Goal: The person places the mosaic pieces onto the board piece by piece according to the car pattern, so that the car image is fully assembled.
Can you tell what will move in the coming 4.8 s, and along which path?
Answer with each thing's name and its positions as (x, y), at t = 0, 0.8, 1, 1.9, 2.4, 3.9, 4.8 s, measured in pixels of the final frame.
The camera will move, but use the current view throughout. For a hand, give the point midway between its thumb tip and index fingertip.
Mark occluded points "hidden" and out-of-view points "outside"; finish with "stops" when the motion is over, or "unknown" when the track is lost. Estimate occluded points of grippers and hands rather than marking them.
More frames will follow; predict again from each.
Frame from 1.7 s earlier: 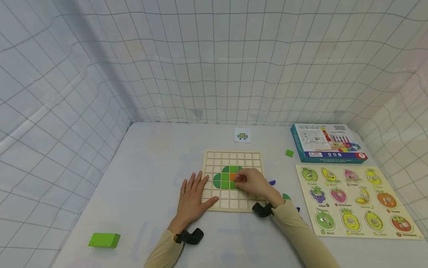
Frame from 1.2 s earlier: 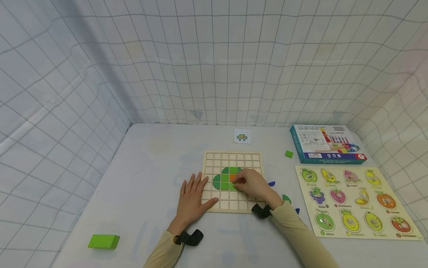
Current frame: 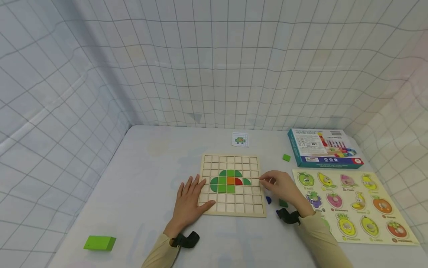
light green square tile: (286, 158) (286, 158) (286, 158) (282, 162) (279, 168) (270, 171) (239, 189)
right hand: (252, 182) (272, 165) (274, 161) (277, 166) (274, 168) (265, 172) (233, 189)

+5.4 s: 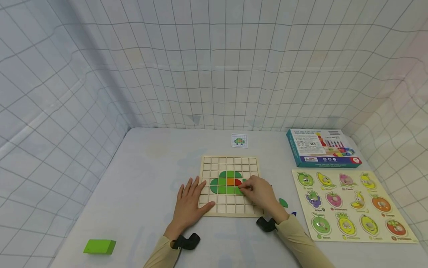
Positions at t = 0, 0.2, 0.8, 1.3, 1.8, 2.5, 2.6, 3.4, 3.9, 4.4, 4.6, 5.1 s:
dark green quarter-circle tile: (284, 203) (284, 203) (284, 203) (284, 203) (282, 201) (281, 201) (281, 200) (254, 194) (249, 190) stops
right hand: (233, 189) (233, 190) (252, 184) (272, 195) (272, 202) (272, 202) (271, 201) (249, 193) (244, 189) stops

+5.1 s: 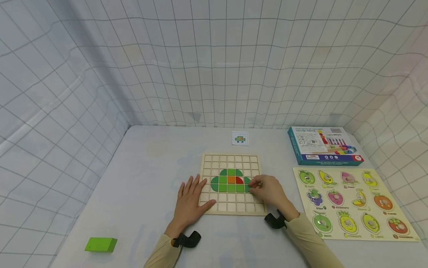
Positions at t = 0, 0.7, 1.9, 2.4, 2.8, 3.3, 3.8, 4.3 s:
blue semicircle tile: (269, 186) (269, 186) (269, 186) (270, 185) (272, 187) (273, 188) (246, 189) (225, 194)
right hand: (242, 189) (259, 179) (262, 184) (264, 188) (265, 189) (265, 189) (241, 191) (219, 195)

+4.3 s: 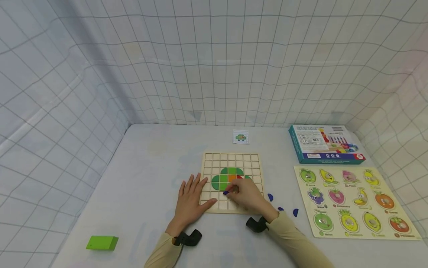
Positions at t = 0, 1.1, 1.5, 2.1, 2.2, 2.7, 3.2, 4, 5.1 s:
blue semicircle tile: (270, 197) (270, 197) (270, 197) (270, 197) (270, 197) (271, 196) (270, 196) (272, 197) (243, 201)
right hand: (220, 194) (216, 196) (216, 195) (251, 190) (256, 192) (262, 198) (262, 198) (263, 198) (235, 202)

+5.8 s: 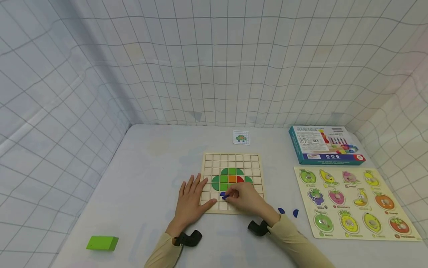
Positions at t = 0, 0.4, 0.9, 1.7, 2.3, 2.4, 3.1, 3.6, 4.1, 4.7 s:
right hand: (219, 199) (217, 199) (217, 198) (217, 199) (225, 197) (230, 196) (269, 211) (272, 210) (276, 213) (271, 209)

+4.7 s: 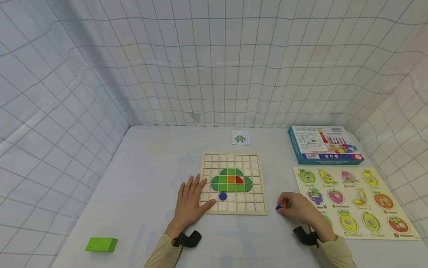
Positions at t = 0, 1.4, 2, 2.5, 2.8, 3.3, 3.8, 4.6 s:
blue semicircle tile: (279, 207) (273, 199) (245, 192) (240, 195) stops
right hand: (271, 209) (265, 202) (239, 194) (233, 196) (233, 196) (233, 196) (234, 197) (281, 199)

